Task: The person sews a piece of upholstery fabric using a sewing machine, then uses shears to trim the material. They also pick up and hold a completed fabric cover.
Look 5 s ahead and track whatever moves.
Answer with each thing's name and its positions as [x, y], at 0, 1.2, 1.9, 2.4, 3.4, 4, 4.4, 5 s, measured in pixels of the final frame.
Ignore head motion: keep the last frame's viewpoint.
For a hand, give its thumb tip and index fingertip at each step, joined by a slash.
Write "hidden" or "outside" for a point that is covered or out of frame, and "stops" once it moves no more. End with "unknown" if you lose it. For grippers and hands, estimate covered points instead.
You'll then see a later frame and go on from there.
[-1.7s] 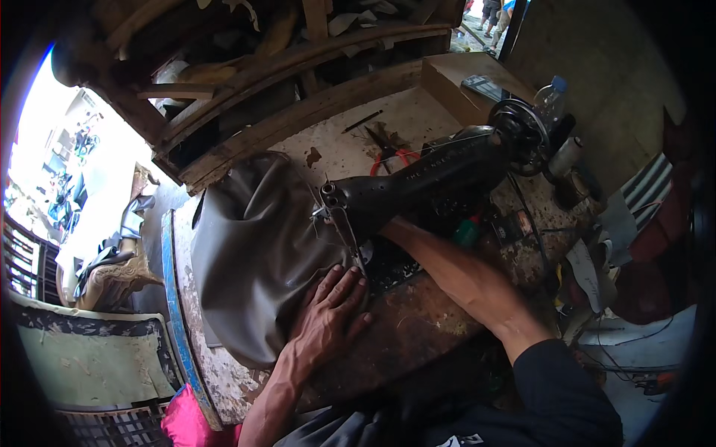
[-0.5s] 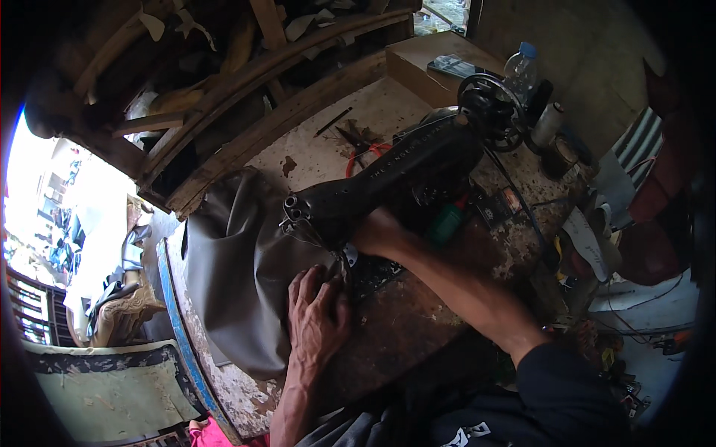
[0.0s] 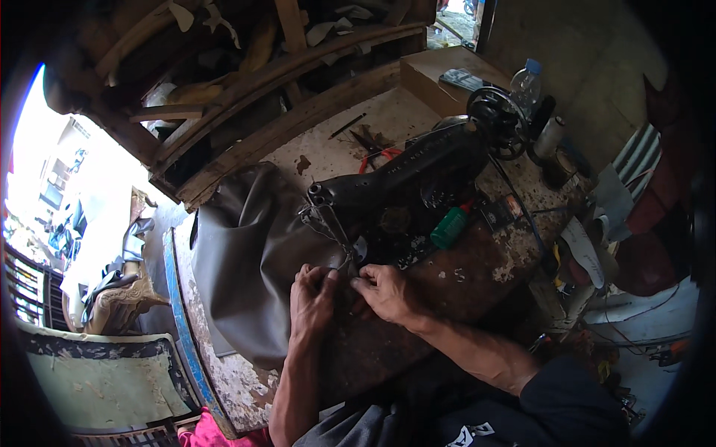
left hand: [336, 275]/[332, 278] [329, 285]/[328, 272] [342, 307]/[363, 282] [342, 309]/[362, 285] [332, 285]/[341, 262] [316, 323]/[301, 313] [317, 277]/[307, 264] [344, 275]/[332, 265]
right hand: [348, 280]/[352, 286] [366, 280]/[365, 286] [359, 244]/[363, 243] [320, 215]/[306, 216] [297, 215]/[302, 213] [357, 264]/[354, 256] [334, 265]/[331, 255] [340, 257]/[339, 251]

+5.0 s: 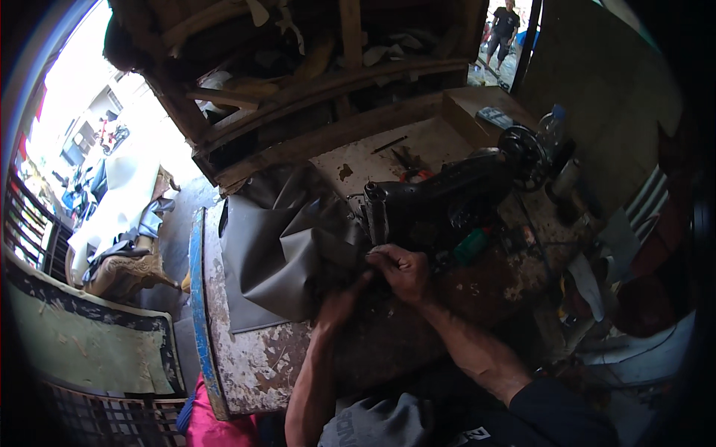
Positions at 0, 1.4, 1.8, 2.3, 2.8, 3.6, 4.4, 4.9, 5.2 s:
left hand: [370, 275]/[357, 268] [359, 280]/[349, 270] [351, 277]/[343, 275] [318, 354]/[312, 322] [359, 312]/[372, 278] [362, 314]/[374, 282] [367, 297]/[363, 265] [369, 289]/[359, 262] [369, 285]/[357, 260]
right hand: [370, 258]/[369, 253] [375, 273]/[370, 263] [381, 273]/[374, 264] [385, 298]/[379, 289] [382, 307]/[376, 294] [389, 312]/[381, 295] [393, 289]/[381, 270] [386, 285]/[378, 265] [386, 282]/[378, 263]

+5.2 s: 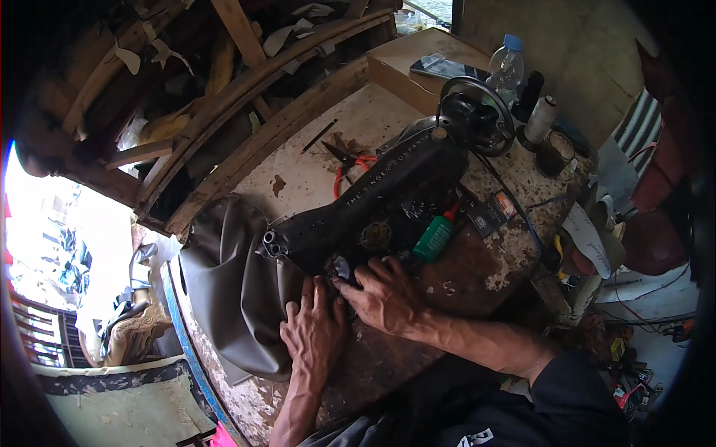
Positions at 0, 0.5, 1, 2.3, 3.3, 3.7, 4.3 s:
gray upholstery fabric cover: [243, 282] [244, 291] [253, 303] [246, 278] [248, 290] [253, 282] [255, 294]
left hand: [335, 303]/[316, 279] [340, 296]/[314, 273] [347, 376]/[341, 375] [335, 288]/[323, 274] [326, 307]/[319, 298] [309, 306]/[305, 299] [320, 405]/[314, 380]
right hand: [351, 298]/[336, 280] [353, 294]/[347, 281] [348, 298]/[338, 288] [324, 291]/[332, 280] [299, 287]/[291, 272] [347, 289]/[338, 278] [360, 321]/[353, 312]

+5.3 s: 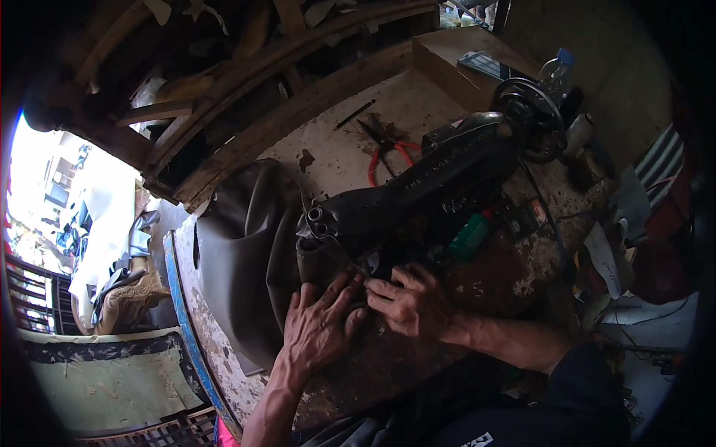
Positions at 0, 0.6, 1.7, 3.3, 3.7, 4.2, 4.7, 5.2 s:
gray upholstery fabric cover: [262, 261] [256, 270] [253, 260] [266, 272] [265, 280] [266, 275] [261, 283] [257, 287]
left hand: [362, 315]/[358, 281] [362, 292]/[348, 264] [355, 284]/[322, 260] [363, 324]/[347, 300] [351, 406]/[338, 370] [369, 308]/[366, 275] stops
right hand: [385, 314]/[372, 300] [382, 285]/[372, 274] [374, 280]/[363, 272] [378, 296]/[366, 288] [386, 310]/[377, 299] [376, 239]/[380, 245] [336, 217]/[323, 206] [398, 223]/[404, 210]

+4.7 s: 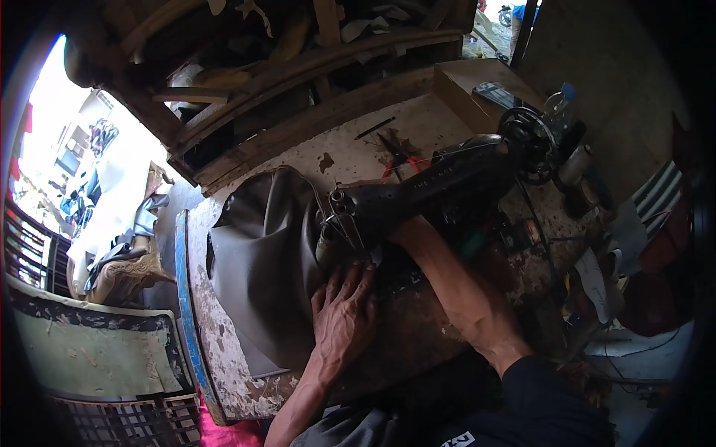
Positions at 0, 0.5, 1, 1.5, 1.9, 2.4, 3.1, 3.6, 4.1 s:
left hand: [369, 301]/[369, 268] [370, 305]/[369, 271] [379, 309]/[383, 277] [379, 309]/[385, 277] [380, 308]/[386, 278] [381, 307]/[386, 276] [381, 304]/[375, 268] [378, 305]/[368, 266] [383, 305]/[371, 262]
right hand: [350, 214]/[341, 202] [408, 220]/[414, 211] [527, 105]/[526, 110] [556, 108]/[540, 119] [547, 116]/[531, 120] [560, 134]/[544, 130] [538, 224]/[526, 210] [468, 256]/[457, 242] [365, 215]/[356, 198]

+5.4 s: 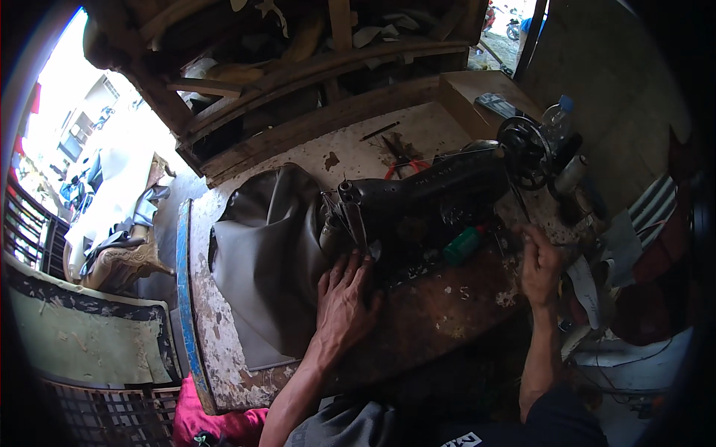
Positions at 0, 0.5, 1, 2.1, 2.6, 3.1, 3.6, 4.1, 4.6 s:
gray upholstery fabric cover: [274, 259] [269, 261] [273, 261] [269, 237] [274, 244] [267, 245] [274, 245] [282, 248] [274, 242]
left hand: [377, 295]/[366, 256] [371, 296]/[360, 258] [375, 296]/[365, 256] [339, 308]/[309, 280] [350, 292]/[341, 275] [343, 289]/[329, 274] [342, 284]/[325, 274] [344, 357]/[330, 337] [354, 307]/[356, 275]
right hand: [531, 238]/[519, 227] [553, 166]/[552, 142] [528, 119]/[524, 125] [332, 300]/[327, 267] [340, 278]/[339, 265] [342, 279]/[337, 259] [365, 276]/[358, 261] [377, 302]/[367, 290] [374, 312]/[364, 294]

